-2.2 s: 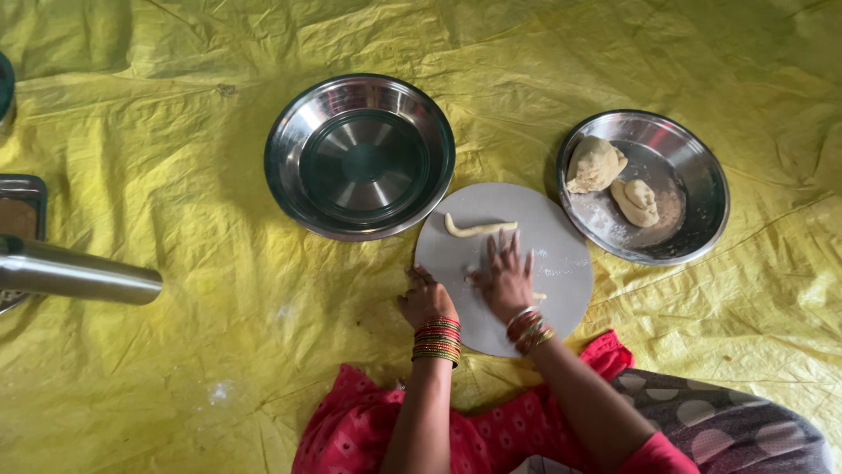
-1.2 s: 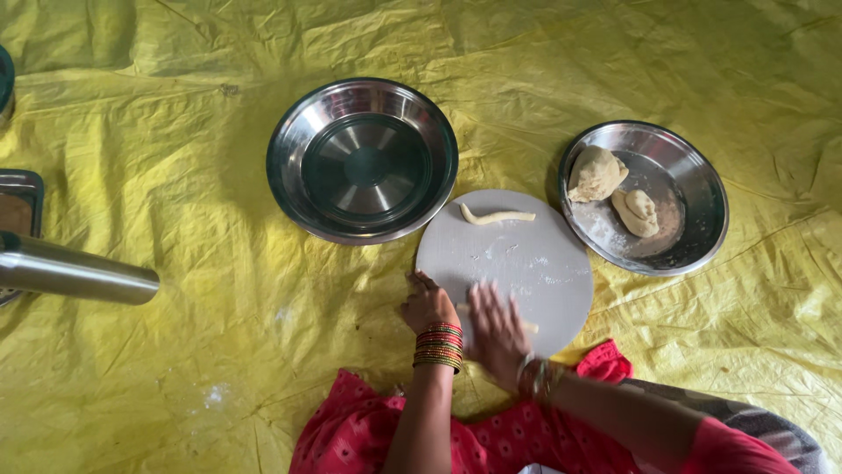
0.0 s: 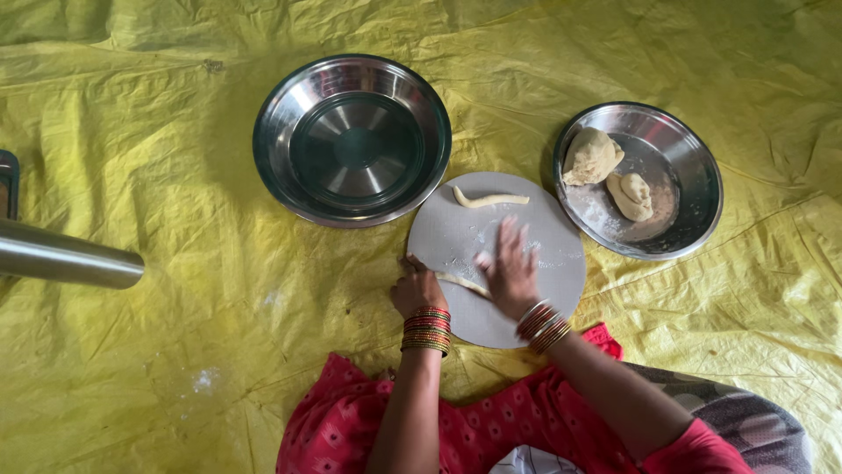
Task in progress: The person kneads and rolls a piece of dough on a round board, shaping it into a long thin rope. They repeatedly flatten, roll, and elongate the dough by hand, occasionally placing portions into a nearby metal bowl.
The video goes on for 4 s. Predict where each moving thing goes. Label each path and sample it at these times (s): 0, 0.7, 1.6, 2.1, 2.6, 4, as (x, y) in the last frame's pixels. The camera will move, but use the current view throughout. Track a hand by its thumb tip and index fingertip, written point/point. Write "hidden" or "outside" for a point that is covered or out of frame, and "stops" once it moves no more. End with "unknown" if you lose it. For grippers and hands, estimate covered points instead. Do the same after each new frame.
long thin dough rope: (479, 288) (485, 272) (499, 247) (500, 250) (482, 271) (485, 261)
right hand: (475, 261)/(506, 218) (476, 251)/(517, 207) (498, 206)/(536, 166) (466, 270)/(506, 236) (454, 272)/(500, 242) (479, 261)/(521, 227)

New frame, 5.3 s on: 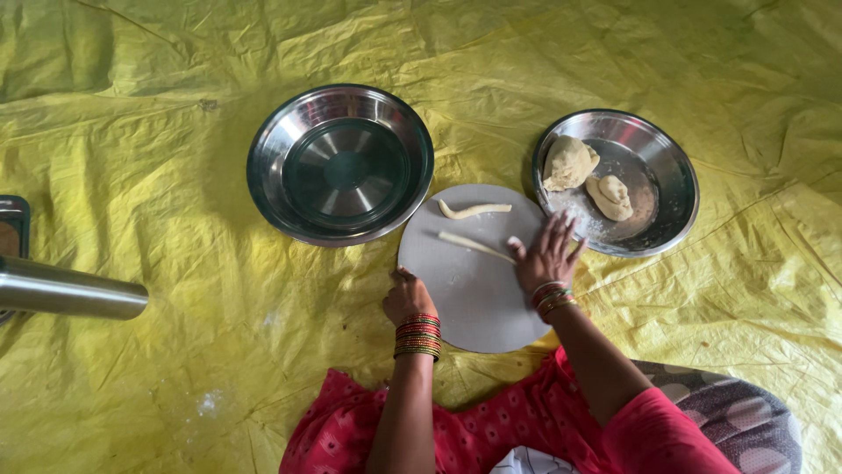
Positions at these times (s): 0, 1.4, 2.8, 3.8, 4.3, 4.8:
long thin dough rope: (493, 252) (500, 264) (477, 278) (486, 275) (489, 278) (478, 269)
left hand: (407, 280)/(396, 270) (412, 294)/(392, 266) (497, 292)/(498, 288) (487, 285)/(484, 279) (489, 291)/(490, 289) (480, 271)/(483, 266)
right hand: (510, 237)/(556, 211) (515, 301)/(530, 291) (493, 304)/(488, 283) (507, 279)/(498, 275) (502, 282)/(494, 263) (485, 293)/(480, 277)

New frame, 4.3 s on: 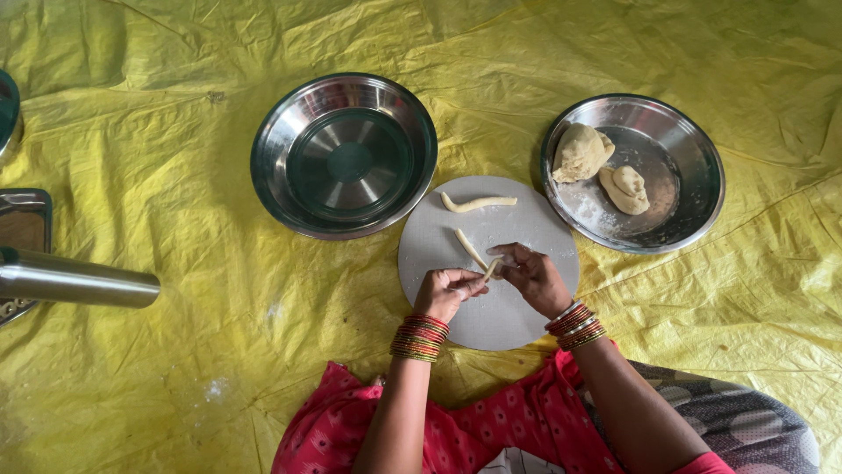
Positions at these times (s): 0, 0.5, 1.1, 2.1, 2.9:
left hand: (483, 282)/(486, 280) (473, 262)/(477, 256) (474, 264)/(472, 257) (458, 277)/(470, 267) (468, 264)/(467, 266)
right hand: (497, 272)/(490, 253) (478, 284)/(473, 267) (484, 276)/(475, 272) (486, 277)/(477, 278) (494, 270)/(497, 256)

